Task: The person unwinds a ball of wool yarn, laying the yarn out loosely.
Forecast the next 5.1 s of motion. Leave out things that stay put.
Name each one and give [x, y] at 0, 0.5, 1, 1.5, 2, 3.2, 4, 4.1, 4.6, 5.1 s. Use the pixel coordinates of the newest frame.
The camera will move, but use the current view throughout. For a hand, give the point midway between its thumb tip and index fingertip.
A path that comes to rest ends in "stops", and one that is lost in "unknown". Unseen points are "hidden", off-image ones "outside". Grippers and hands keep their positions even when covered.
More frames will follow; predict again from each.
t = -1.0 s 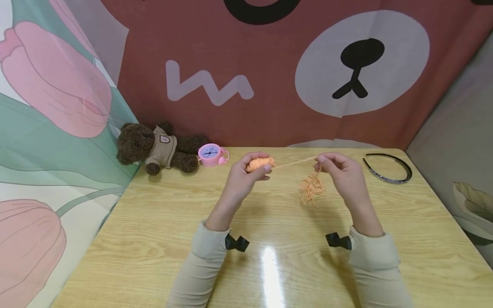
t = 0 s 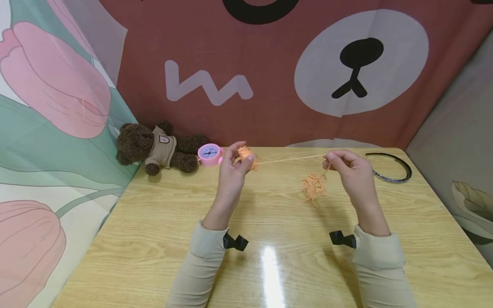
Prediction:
orange ball of wool yarn: [247, 157] [244, 156] [240, 156] [240, 157] [243, 158] [255, 164] [246, 157] [246, 157] [257, 162] [260, 166]
left hand: [252, 150] [245, 148] [241, 147] [242, 148] [248, 147] [263, 157] [255, 152] [255, 151] [267, 159] [272, 162]
right hand: [329, 155] [330, 155] [339, 152] [364, 146] [346, 152] [320, 154] [379, 144] [379, 145] [314, 157] [279, 179]

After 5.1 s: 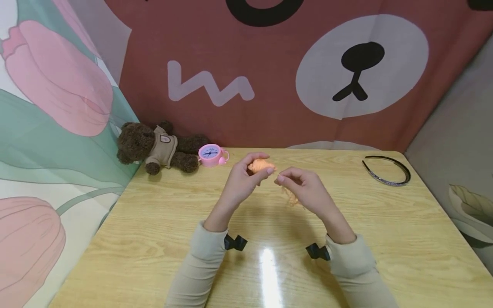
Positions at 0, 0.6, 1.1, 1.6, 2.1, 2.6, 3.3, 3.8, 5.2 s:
orange ball of wool yarn: [261, 167] [256, 160] [250, 156] [248, 150] [240, 147] [239, 147] [266, 160] stops
left hand: [273, 163] [264, 156] [256, 152] [250, 148] [240, 144] [238, 144] [267, 155] stops
right hand: [280, 179] [314, 161] [332, 155] [342, 152] [359, 150] [378, 152] [280, 173] [292, 168] [336, 150]

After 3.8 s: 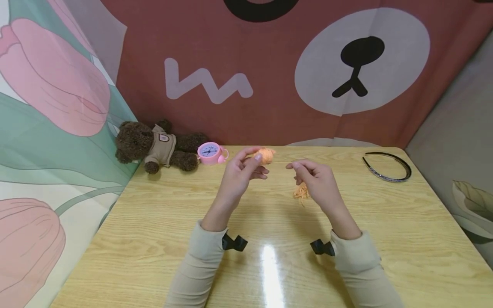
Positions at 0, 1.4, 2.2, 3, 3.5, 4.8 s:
orange ball of wool yarn: [264, 156] [262, 157] [247, 152] [243, 151] [257, 157] [262, 158]
left hand: [265, 153] [266, 155] [250, 148] [246, 147] [261, 153] [264, 155]
right hand: [291, 166] [336, 148] [376, 143] [368, 148] [314, 158] [318, 157]

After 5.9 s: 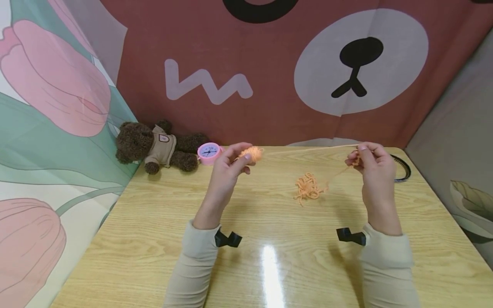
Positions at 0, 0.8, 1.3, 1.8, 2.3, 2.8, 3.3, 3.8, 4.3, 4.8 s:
orange ball of wool yarn: [251, 155] [246, 152] [259, 159] [264, 162] [261, 159] [262, 163] [259, 160] [252, 154] [252, 154] [248, 159]
left hand: [253, 151] [250, 149] [263, 155] [269, 158] [264, 155] [267, 159] [262, 155] [256, 152] stops
right hand: [361, 146] [362, 148] [306, 161] [281, 178] [302, 163] [308, 161] [318, 156] [331, 152] [339, 150] [340, 149]

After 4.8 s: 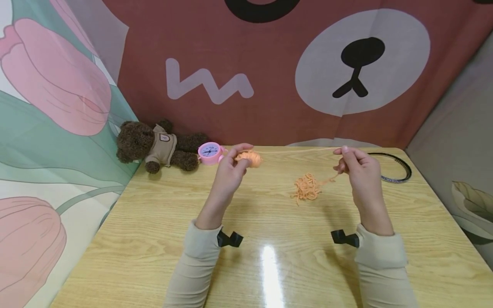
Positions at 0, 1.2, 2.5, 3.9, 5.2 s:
orange ball of wool yarn: [249, 159] [244, 149] [266, 159] [245, 149] [271, 169]
left hand: [254, 153] [246, 145] [264, 155] [243, 147] [275, 166]
right hand: [341, 150] [370, 146] [274, 182] [334, 151] [283, 168]

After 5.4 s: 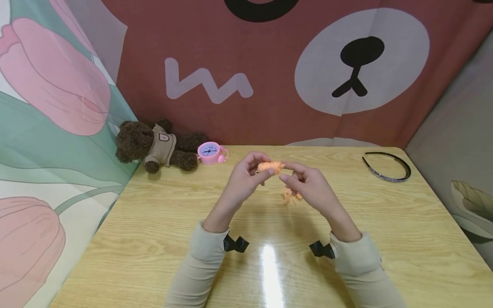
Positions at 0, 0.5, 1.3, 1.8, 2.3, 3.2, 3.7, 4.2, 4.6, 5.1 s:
orange ball of wool yarn: [270, 168] [262, 164] [256, 160] [255, 159] [258, 160] [270, 169] [266, 165] [262, 162] [261, 163] [257, 158]
left hand: [274, 166] [268, 161] [261, 157] [261, 157] [264, 158] [277, 166] [272, 163] [268, 159] [267, 159] [262, 154]
right hand: [282, 170] [307, 160] [343, 149] [336, 150] [328, 154] [279, 178] [307, 163] [326, 155] [337, 152] [352, 149]

